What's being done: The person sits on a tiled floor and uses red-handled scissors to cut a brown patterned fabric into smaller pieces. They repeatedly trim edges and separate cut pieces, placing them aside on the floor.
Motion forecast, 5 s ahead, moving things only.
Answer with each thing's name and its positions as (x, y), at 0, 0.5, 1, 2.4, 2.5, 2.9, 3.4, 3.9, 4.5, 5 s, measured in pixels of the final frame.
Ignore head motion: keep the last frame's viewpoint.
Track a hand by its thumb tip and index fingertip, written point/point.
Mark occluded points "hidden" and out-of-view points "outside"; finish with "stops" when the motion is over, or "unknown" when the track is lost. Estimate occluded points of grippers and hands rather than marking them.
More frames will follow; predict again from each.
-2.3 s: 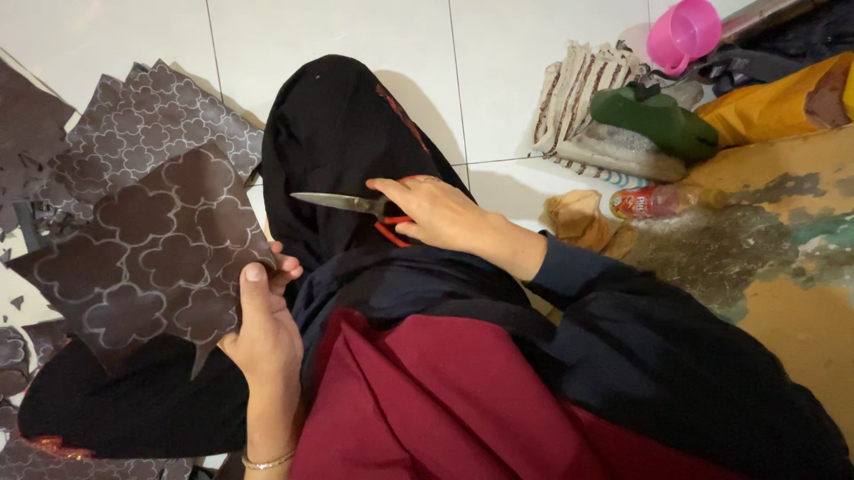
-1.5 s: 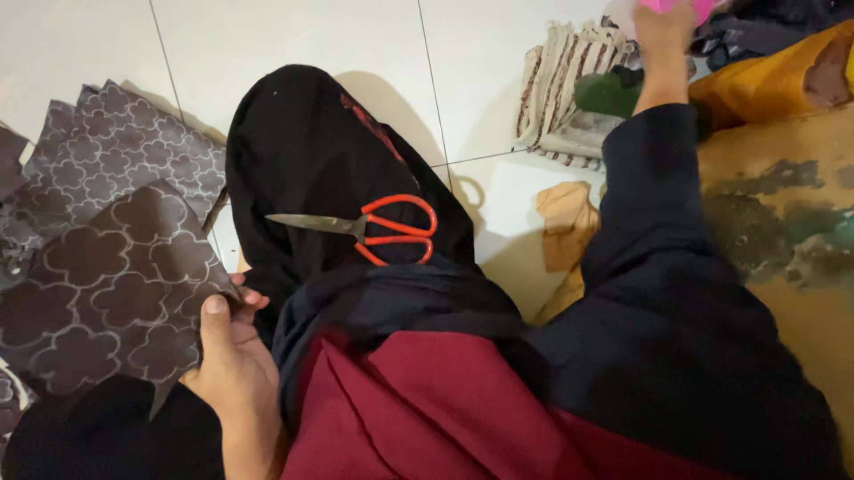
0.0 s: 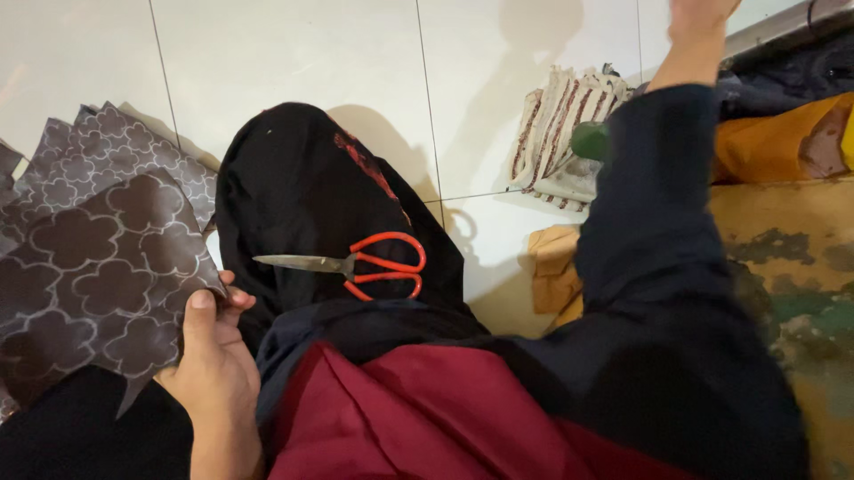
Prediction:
red-handled scissors: (344, 265) (344, 265) (344, 265) (342, 250) (343, 247) (349, 242) (303, 262) (273, 337) (264, 363) (288, 369)
brown fabric piece with flower outlines: (104, 284) (102, 285) (99, 285) (28, 368) (15, 378) outside (25, 379) (13, 401) outside outside
pink plastic cup: hidden hidden outside (648, 8) stops
left hand: (203, 293)/(192, 277) (201, 294)/(190, 277) (202, 294)/(192, 277) (146, 355)/(137, 337) (140, 364)/(126, 346) (120, 386)/(107, 370) (135, 369)/(140, 354) (127, 388)/(136, 370) (110, 409)/(114, 391) (112, 447)/(120, 426)

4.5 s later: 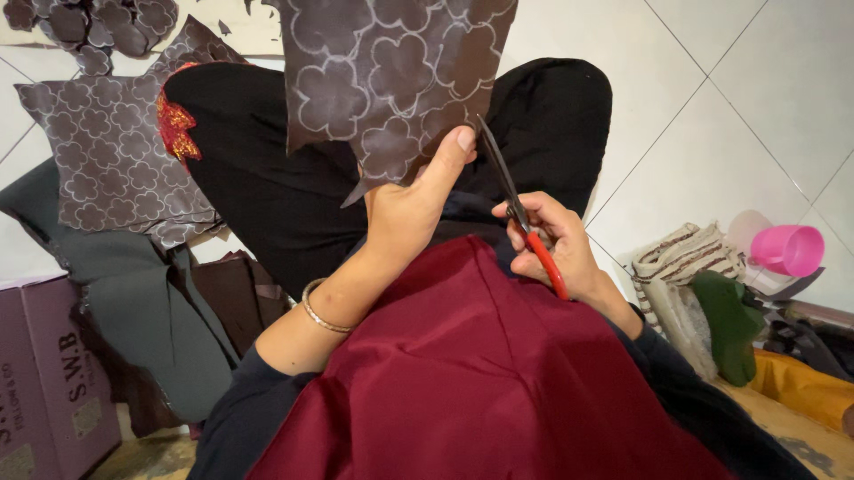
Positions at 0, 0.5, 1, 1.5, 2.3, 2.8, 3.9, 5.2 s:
red-handled scissors: (516, 211) (530, 229) (536, 236) (520, 231) (528, 238) (530, 240) (529, 233) (549, 228)
brown fabric piece with flower outlines: (395, 69) (411, 81) (431, 85) (416, 84) (437, 87) (442, 88) (446, 98) (466, 96)
left hand: (463, 136)/(464, 128) (472, 159)/(473, 152) (474, 171)/(474, 171) (472, 161)/(472, 161) (474, 173)/(474, 173) (473, 173)/(474, 170) (493, 175)/(498, 174) (495, 183)/(498, 178)
right hand: (517, 270)/(501, 211) (528, 273)/(508, 231) (532, 285)/(516, 235) (516, 275)/(514, 239) (533, 283)/(529, 260) (534, 289)/(540, 264) (536, 277)/(527, 260) (551, 276)/(559, 251)

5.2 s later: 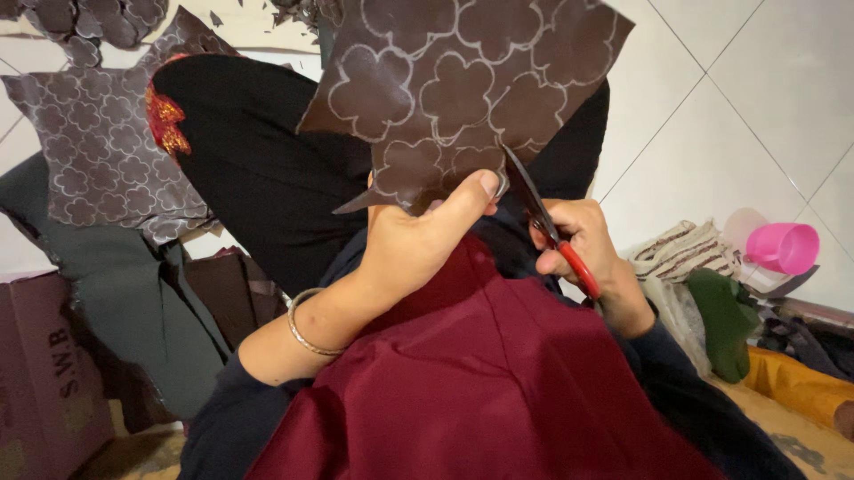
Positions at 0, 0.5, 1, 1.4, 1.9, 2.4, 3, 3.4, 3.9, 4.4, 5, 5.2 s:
red-handled scissors: (544, 224) (547, 225) (548, 226) (559, 222) (564, 227) (574, 230) (579, 233) (574, 222) (562, 233) stops
brown fabric piece with flower outlines: (460, 88) (471, 83) (483, 87) (499, 88) (506, 85) (524, 90) (537, 89) (529, 84) (516, 87) (514, 86) (530, 92) (530, 89)
left hand: (489, 177)/(492, 172) (485, 166)/(486, 171) (490, 172)/(489, 176) (493, 176)/(491, 177) (492, 175)/(487, 171) (497, 177)/(488, 154) (504, 188)/(496, 157) (495, 167)/(496, 158) (498, 162)/(491, 152) (493, 163)/(486, 149) (503, 170)/(492, 156) (504, 171)/(497, 151)
right hand: (546, 272)/(555, 247) (545, 270)/(556, 246) (549, 271)/(560, 248) (567, 275)/(567, 246) (599, 275)/(568, 258) (617, 273)/(575, 264) (603, 277)/(595, 261) (603, 273)/(577, 256) (593, 282)/(560, 263) (609, 283)/(565, 274) (613, 280)/(564, 274) (604, 278)/(560, 270)

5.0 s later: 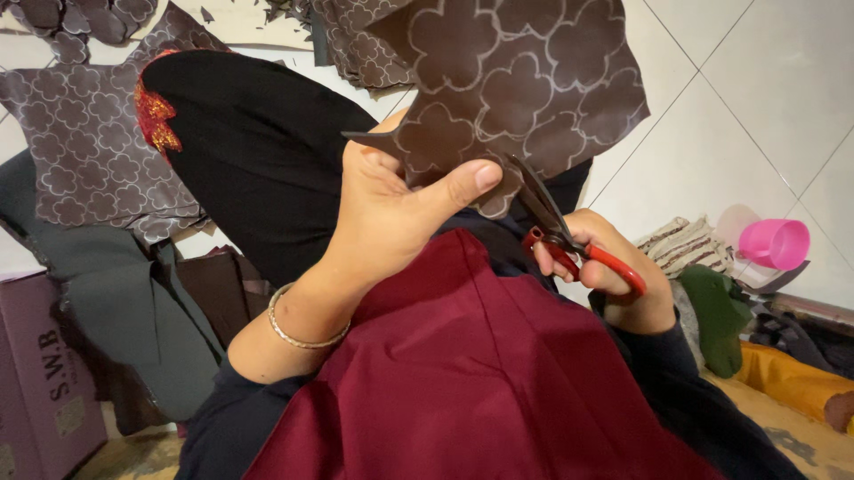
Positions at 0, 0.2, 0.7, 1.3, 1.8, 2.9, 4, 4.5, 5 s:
red-handled scissors: (563, 237) (558, 233) (556, 228) (557, 230) (559, 227) (555, 225) (551, 223) (615, 123) (647, 142)
brown fabric piece with flower outlines: (518, 91) (518, 88) (528, 99) (512, 98) (507, 97) (505, 106) (519, 104) (502, 135) (513, 128)
left hand: (491, 169)/(481, 155) (492, 170)/(485, 150) (493, 178)/(487, 141) (494, 178)/(488, 153) (488, 174)/(485, 139) (488, 177)/(494, 129) (476, 163)/(480, 144) (472, 176)/(490, 153) (457, 112)/(439, 101)
right hand: (603, 278)/(556, 272) (594, 277)/(552, 268) (573, 280)/(563, 252) (602, 277)/(561, 262) (595, 273)/(565, 260) (586, 270)/(565, 251) (594, 267)/(561, 256) (580, 150)/(577, 127) (569, 151)/(589, 143)

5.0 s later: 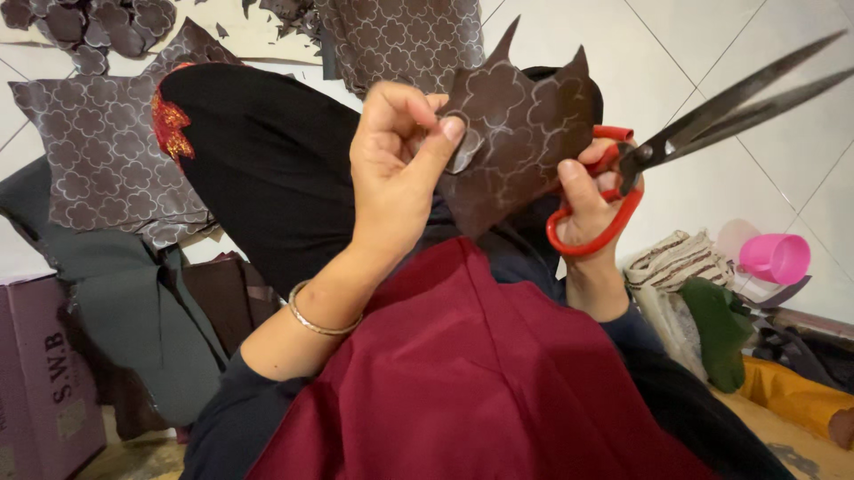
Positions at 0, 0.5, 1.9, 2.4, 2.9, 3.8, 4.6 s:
red-handled scissors: (643, 156) (613, 160) (521, 232) (519, 232) (527, 231) (533, 233) (549, 232)
brown fabric piece with flower outlines: (514, 140) (452, 104) (484, 115) (493, 124) (511, 128) (515, 138) (509, 147)
left hand: (460, 124)/(443, 113) (442, 129)/(431, 67) (448, 144)/(446, 102) (454, 150)/(455, 107) (464, 166)/(460, 112) (467, 172)/(465, 121) (468, 180)/(483, 128)
right hand: (568, 164)/(587, 156) (574, 185)/(580, 157) (530, 263)/(522, 270) (523, 260)/(514, 268) (531, 272)/(525, 263) (547, 280)/(544, 264) (559, 279)/(563, 255)

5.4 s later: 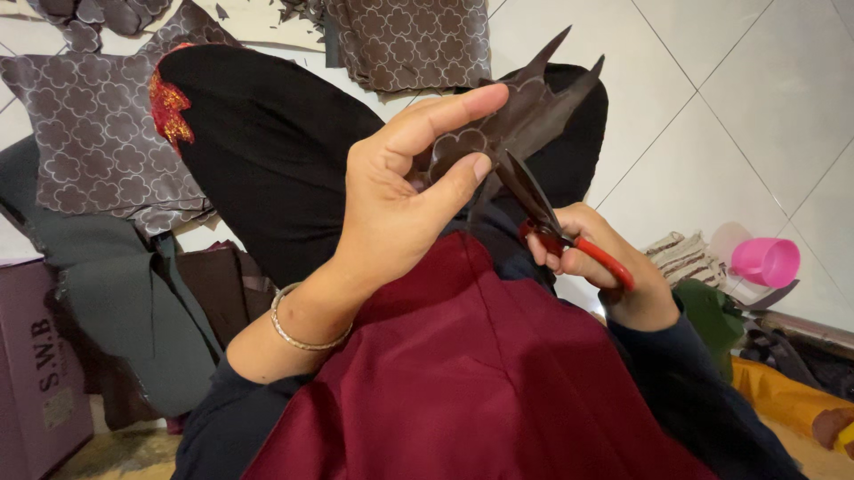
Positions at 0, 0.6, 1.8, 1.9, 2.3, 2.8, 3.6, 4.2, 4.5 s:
red-handled scissors: (550, 228) (532, 220) (526, 201) (525, 201) (523, 201) (527, 202) (535, 201) (524, 203) (527, 196)
left hand: (483, 167)/(491, 109) (480, 163)/(462, 51) (473, 141)/(484, 89) (474, 138)/(484, 89) (474, 144)/(485, 95) (472, 147)/(486, 103) (469, 150)/(493, 98) (489, 166)/(491, 111) (490, 166)/(496, 107)
right hand: (576, 267)/(549, 262) (554, 255)/(529, 254) (551, 234)/(516, 248) (553, 236)/(517, 249) (550, 243)/(526, 249) (555, 243)/(536, 245) (565, 247)/(552, 238) (542, 248)/(517, 238) (546, 242)/(525, 234)

